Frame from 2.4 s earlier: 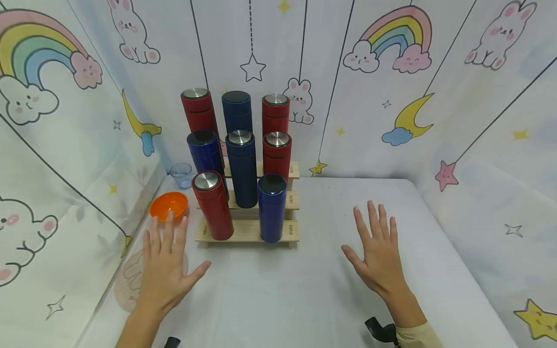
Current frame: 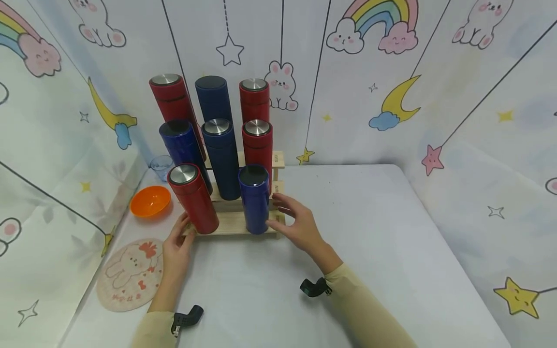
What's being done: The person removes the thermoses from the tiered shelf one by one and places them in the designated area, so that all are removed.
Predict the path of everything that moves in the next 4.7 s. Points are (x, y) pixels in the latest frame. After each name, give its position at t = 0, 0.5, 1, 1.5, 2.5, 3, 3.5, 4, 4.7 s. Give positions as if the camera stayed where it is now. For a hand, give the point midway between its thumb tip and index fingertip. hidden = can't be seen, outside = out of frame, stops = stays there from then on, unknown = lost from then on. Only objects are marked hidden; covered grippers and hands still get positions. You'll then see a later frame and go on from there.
glossy blue thermos with black lid: (255, 199) (255, 199) (255, 198) (255, 199) (259, 199) (265, 197) (274, 196) (285, 193) (295, 188)
right hand: (273, 209) (265, 209) (260, 212) (259, 212) (264, 212) (268, 211) (278, 210) (288, 206) (297, 202)

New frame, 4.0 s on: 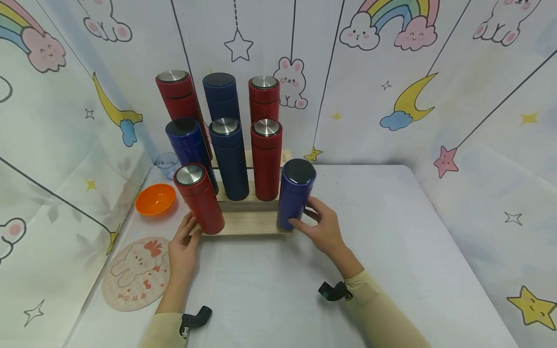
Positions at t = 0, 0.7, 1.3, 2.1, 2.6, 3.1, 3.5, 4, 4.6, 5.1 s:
glossy blue thermos with black lid: (294, 195) (304, 190) (318, 186) (322, 173) (327, 168) (327, 166) (324, 166) (321, 166) (315, 167) (313, 170)
right hand: (296, 208) (305, 205) (319, 200) (323, 188) (326, 181) (327, 179) (325, 179) (323, 178) (317, 179) (316, 181)

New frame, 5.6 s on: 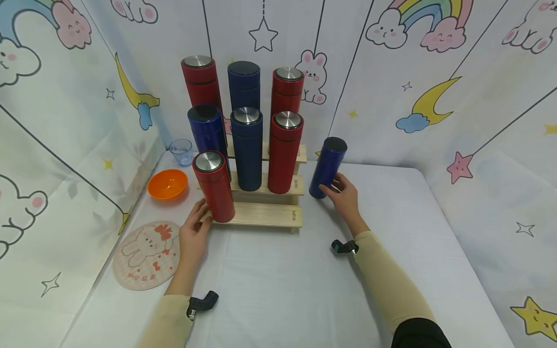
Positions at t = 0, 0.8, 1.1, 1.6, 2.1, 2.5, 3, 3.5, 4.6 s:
right hand: (327, 179) (327, 179) (329, 182) (341, 181) (343, 180) (335, 174) (322, 169) (312, 166) (296, 160)

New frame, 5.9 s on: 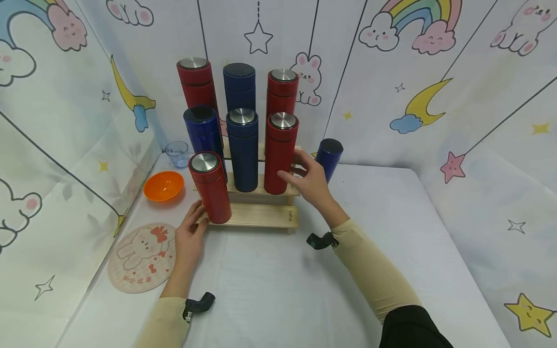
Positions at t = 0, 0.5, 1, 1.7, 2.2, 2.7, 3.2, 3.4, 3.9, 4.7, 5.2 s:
red thermos with silver lid: (279, 154) (282, 154) (291, 153) (301, 157) (309, 159) (319, 162) (331, 163) (336, 164) (349, 166) (358, 165) (358, 165)
right hand: (284, 161) (286, 161) (294, 161) (304, 164) (312, 168) (321, 170) (333, 171) (338, 171) (350, 173) (360, 170) (359, 169)

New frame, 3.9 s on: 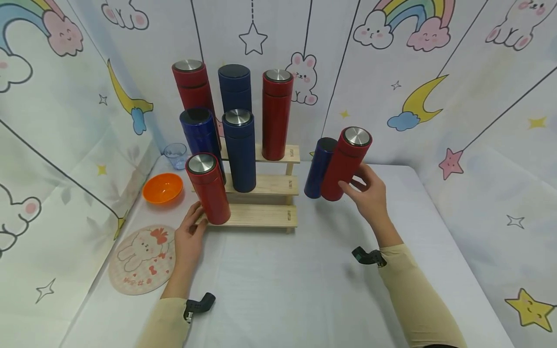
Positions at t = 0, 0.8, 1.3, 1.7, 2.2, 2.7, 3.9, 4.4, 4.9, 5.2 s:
right hand: (346, 171) (357, 168) (357, 168) (354, 171) (352, 174) (352, 175) (374, 163) (377, 144) (352, 131) (336, 127)

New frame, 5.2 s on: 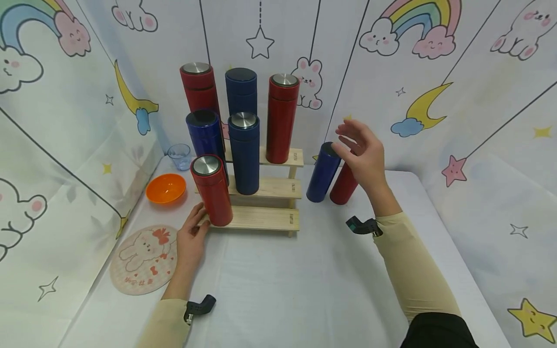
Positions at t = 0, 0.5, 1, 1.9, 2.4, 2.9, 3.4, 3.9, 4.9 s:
red thermos with silver lid: (280, 119) (280, 119) (280, 119) (281, 119) (282, 120) (292, 121) (311, 132) (329, 144) (366, 165)
right hand: (341, 131) (316, 127) (297, 127) (285, 122) (287, 123) (296, 126) (314, 138) (332, 150) (371, 167)

